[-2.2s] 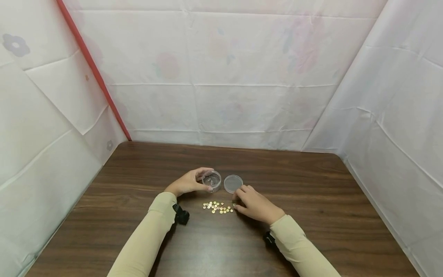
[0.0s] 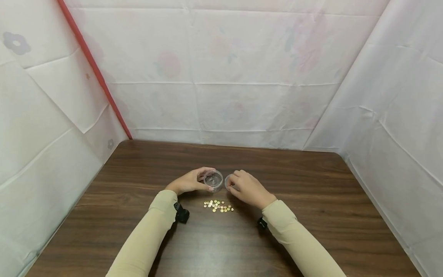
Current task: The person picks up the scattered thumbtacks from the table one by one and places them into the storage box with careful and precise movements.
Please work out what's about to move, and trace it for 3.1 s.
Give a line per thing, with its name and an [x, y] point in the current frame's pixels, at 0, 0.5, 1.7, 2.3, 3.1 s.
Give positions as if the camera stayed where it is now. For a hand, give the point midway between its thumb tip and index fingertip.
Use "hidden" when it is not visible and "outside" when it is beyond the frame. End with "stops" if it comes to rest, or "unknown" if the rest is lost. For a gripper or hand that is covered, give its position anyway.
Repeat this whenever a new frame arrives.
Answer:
gold thumbtack: [227, 189] [219, 179] [210, 180] [210, 181] hidden
right hand: [223, 188] [214, 180] [209, 177] [215, 186] unknown

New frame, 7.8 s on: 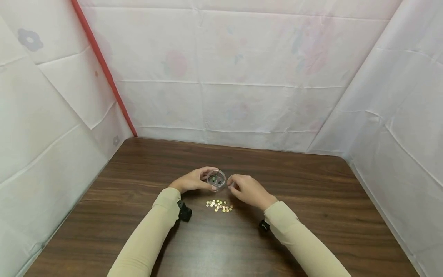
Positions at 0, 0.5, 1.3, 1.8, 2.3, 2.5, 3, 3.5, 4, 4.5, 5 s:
gold thumbtack: [231, 206] [231, 206] [231, 206] [232, 206] [231, 205] [231, 204] [229, 196] [226, 190] [220, 182] stops
right hand: [223, 187] [225, 201] [226, 207] [227, 207] [226, 205] [226, 204] [224, 196] [221, 189] [214, 182] [212, 181] [211, 180]

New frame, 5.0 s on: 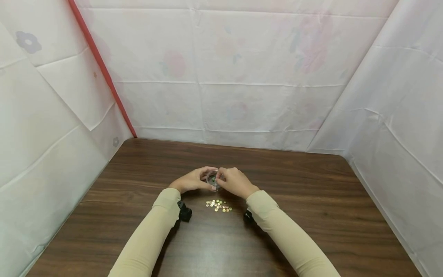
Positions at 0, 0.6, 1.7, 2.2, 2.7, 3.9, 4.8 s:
right hand: [210, 180] [210, 181] [221, 197] [223, 205] [223, 210] stops

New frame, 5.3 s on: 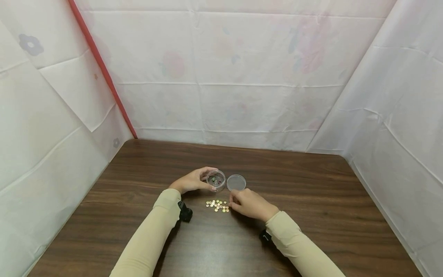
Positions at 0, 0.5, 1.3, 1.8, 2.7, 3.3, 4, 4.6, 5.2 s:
gold thumbtack: [229, 204] [227, 199] [220, 182] [217, 180] hidden hidden hidden hidden hidden
right hand: [224, 205] [222, 199] [214, 183] [212, 181] [212, 180] [217, 190] [219, 204] stops

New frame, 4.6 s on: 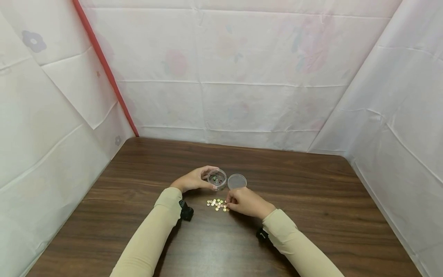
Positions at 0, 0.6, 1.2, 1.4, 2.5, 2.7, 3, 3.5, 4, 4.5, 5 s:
gold thumbtack: [228, 205] [228, 203] [229, 198] [228, 198] [220, 178] [219, 178] [218, 178] [219, 179] hidden hidden hidden
right hand: [221, 206] [222, 204] [223, 198] [223, 198] [214, 180] [213, 179] [212, 179] [211, 180] [215, 187] [218, 196] [219, 200]

